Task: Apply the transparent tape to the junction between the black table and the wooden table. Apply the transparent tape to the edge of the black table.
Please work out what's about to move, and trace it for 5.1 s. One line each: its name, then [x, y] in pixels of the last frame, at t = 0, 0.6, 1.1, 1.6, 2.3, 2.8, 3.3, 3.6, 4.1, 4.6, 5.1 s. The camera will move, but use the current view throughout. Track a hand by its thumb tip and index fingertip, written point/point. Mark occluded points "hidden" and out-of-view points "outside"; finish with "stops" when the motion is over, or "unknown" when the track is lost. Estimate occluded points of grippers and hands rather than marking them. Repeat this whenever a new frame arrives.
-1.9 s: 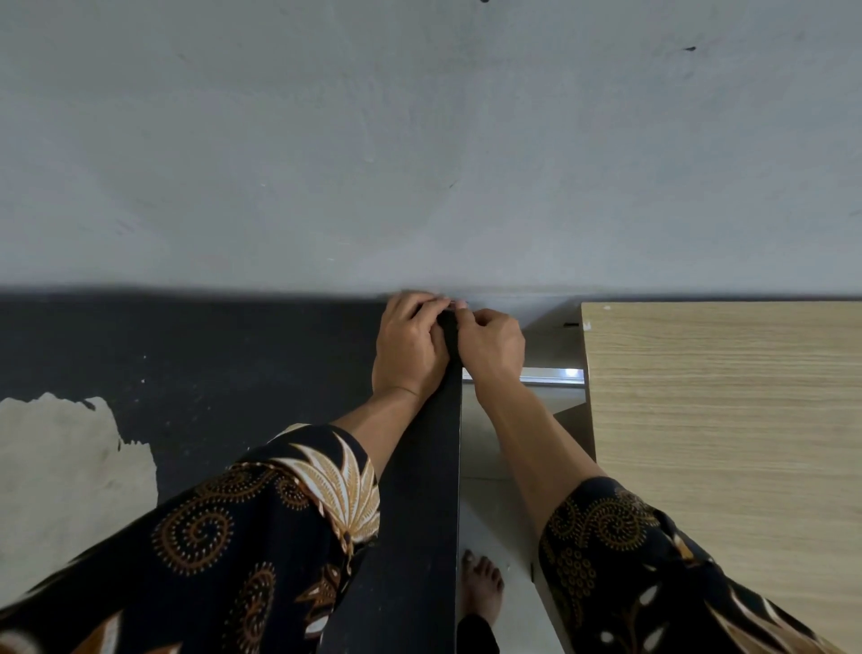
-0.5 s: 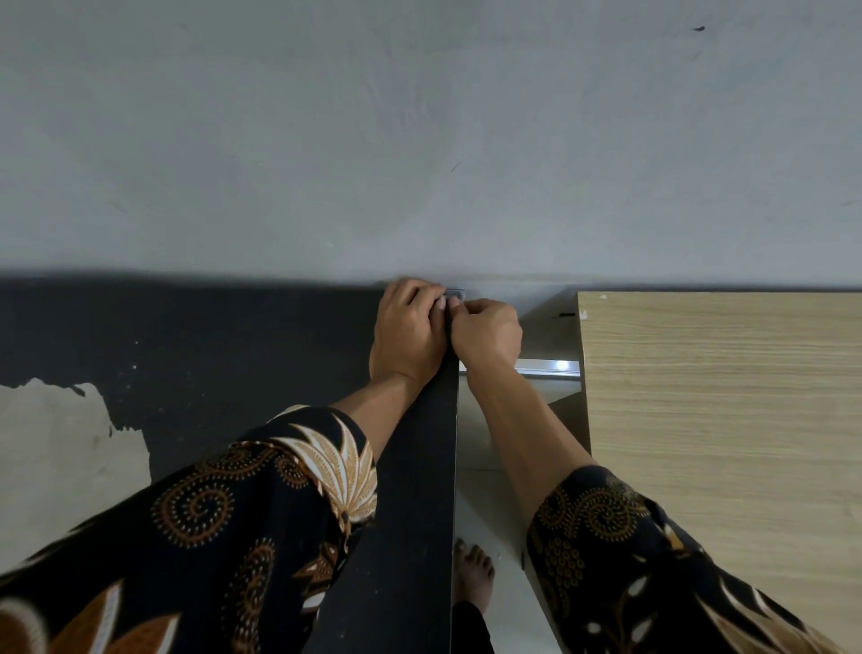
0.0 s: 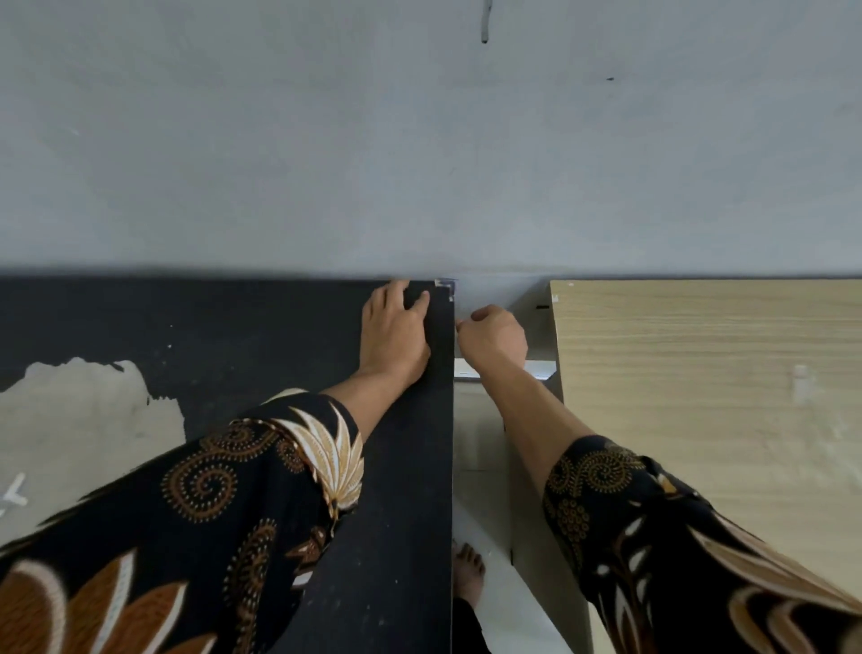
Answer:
left hand: [411, 325]/[421, 284] [210, 589]/[175, 522] outside outside outside outside outside outside outside outside outside
right hand: [464, 321]/[475, 315] [254, 582]/[309, 506] outside outside outside outside outside outside outside outside outside

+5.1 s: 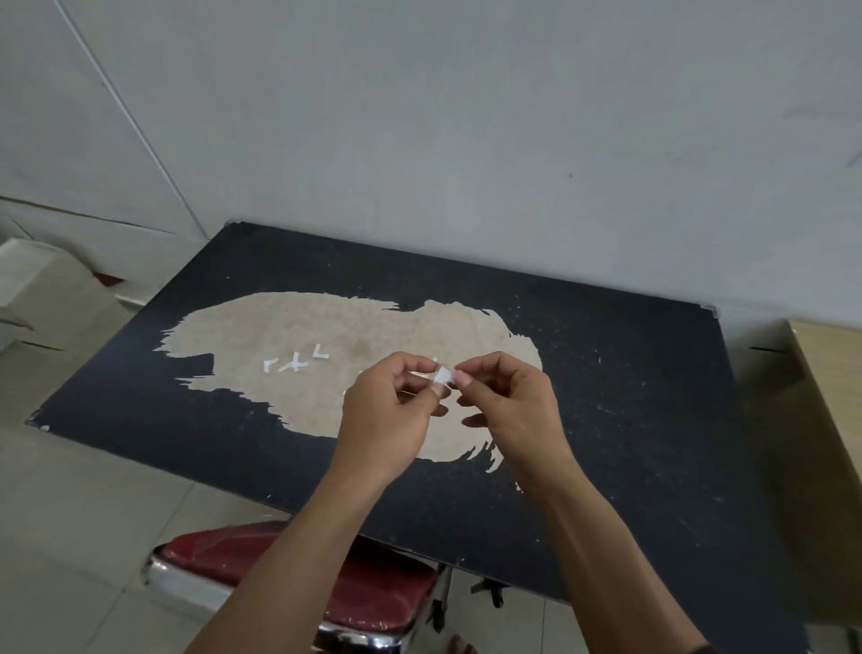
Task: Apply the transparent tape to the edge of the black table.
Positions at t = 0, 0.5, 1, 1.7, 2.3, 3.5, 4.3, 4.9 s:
clear L-shaped adhesive corner guard: [443, 376] [481, 373] [479, 371] [429, 368] [428, 375] [445, 364] [447, 362] [444, 354]
left hand: [440, 381]/[440, 367] [469, 365]/[484, 357] [475, 371]/[479, 372] [424, 371]/[425, 361] [422, 372]/[428, 377] [436, 353]/[440, 360] [438, 355]/[446, 363] [440, 342]/[445, 358]
right hand: [456, 376]/[456, 376] [489, 376]/[490, 369] [487, 373]/[485, 360] [436, 375]/[430, 355] [437, 386]/[429, 367] [453, 377]/[450, 363] [456, 374]/[455, 353] [455, 364]/[441, 341]

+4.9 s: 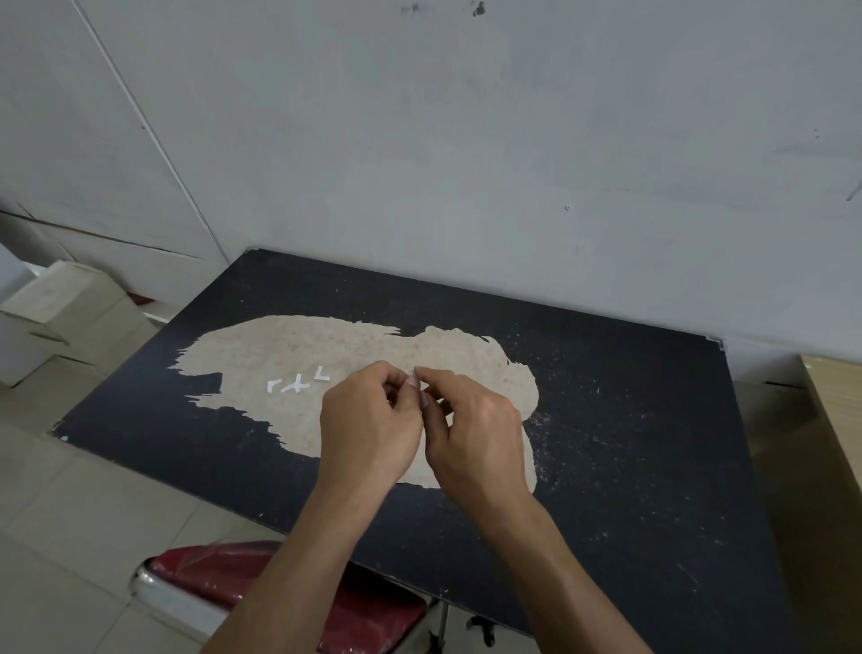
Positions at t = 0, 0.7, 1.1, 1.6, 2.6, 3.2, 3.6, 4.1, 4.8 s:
clear L-shaped adhesive corner guard: [416, 382] [419, 385] [426, 384] [433, 387] [420, 398] [415, 395] [421, 391] [427, 391] [420, 388]
left hand: [412, 370]/[417, 385] [410, 374]/[417, 381] [420, 375]/[426, 377] [427, 378]/[432, 390] [411, 391]/[420, 397] [409, 384]/[416, 386] [414, 381]/[420, 382] [421, 380]/[424, 378] [413, 376]/[429, 362]
right hand: [426, 391]/[414, 369] [429, 390]/[424, 389] [433, 388]/[429, 387] [441, 392]/[432, 381] [430, 401]/[417, 397] [418, 384]/[422, 388] [428, 382]/[423, 383] [435, 382]/[432, 390] [430, 370]/[430, 382]

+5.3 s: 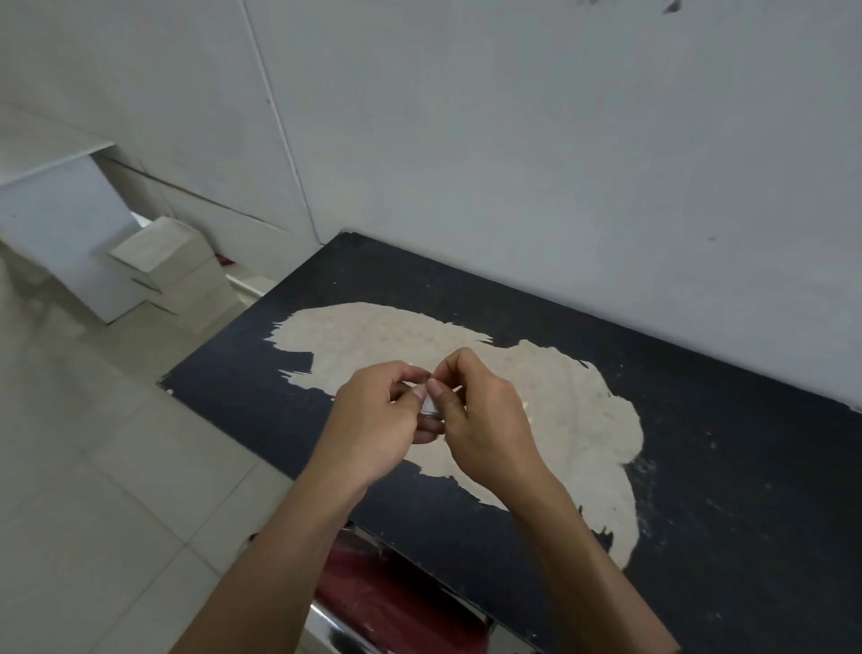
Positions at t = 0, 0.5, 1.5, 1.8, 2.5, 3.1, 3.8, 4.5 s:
clear L-shaped adhesive corner guard: [428, 402] [300, 379] [417, 403] [596, 531] outside outside outside outside
small adhesive backing strip: hidden [366, 371] hidden hidden hidden hidden [519, 526] [519, 526]
left hand: [418, 385]/[436, 378] [291, 370]/[301, 366] [410, 392]/[417, 393] [586, 504]/[598, 513] outside outside outside outside
right hand: [433, 379]/[434, 385] [388, 372]/[381, 372] [428, 403]/[431, 403] [612, 538]/[614, 531] outside outside outside outside

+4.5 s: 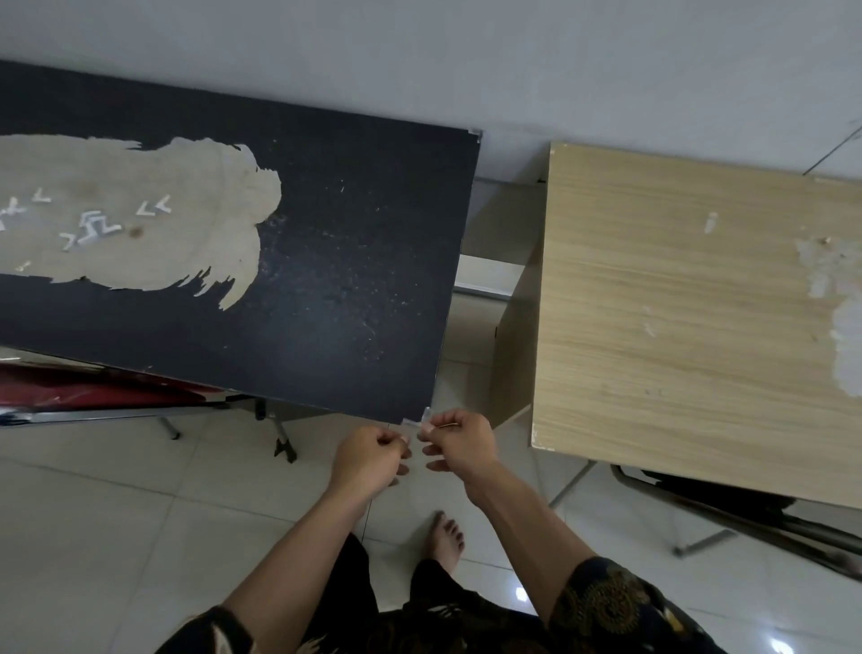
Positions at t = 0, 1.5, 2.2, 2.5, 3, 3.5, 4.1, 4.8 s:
left hand: [402, 435]/[406, 440] [409, 418]/[411, 437] stops
right hand: [425, 426]/[428, 427] [425, 423]/[431, 424] [416, 423]/[430, 425] [422, 420]/[427, 424] [426, 409]/[429, 418] [423, 411]/[428, 420] [418, 425]/[425, 427] [423, 421]/[425, 429]

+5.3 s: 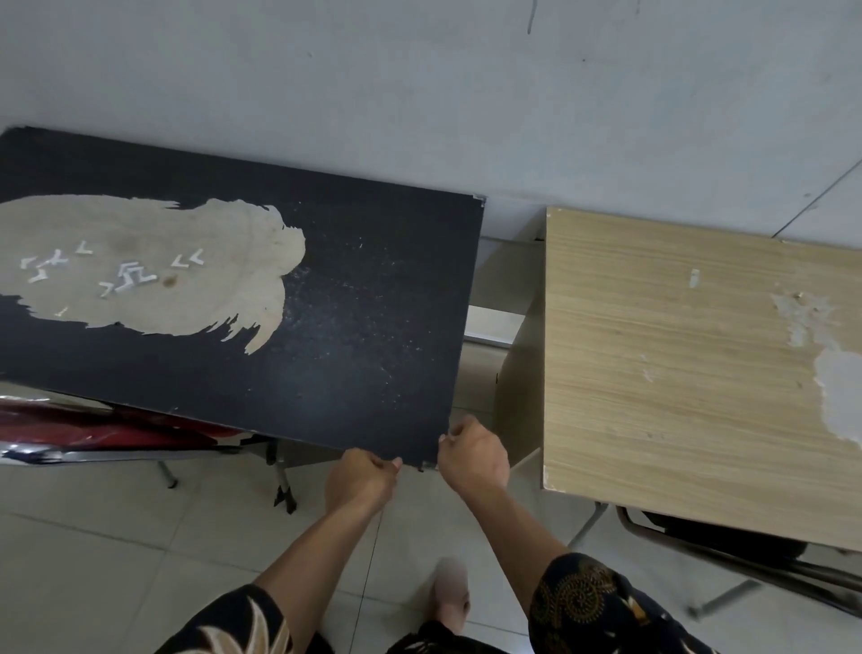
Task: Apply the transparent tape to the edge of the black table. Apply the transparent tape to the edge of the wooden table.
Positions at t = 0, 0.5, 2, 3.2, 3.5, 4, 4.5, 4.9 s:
clear L-shaped adhesive corner guard: hidden hidden [97, 281] outside outside outside outside outside
left hand: [398, 455]/[394, 481] [226, 413]/[210, 392] [11, 289]/[17, 284] outside outside outside outside outside
right hand: [445, 433]/[453, 434] [265, 401]/[300, 370] [96, 283]/[114, 272] outside outside outside outside outside

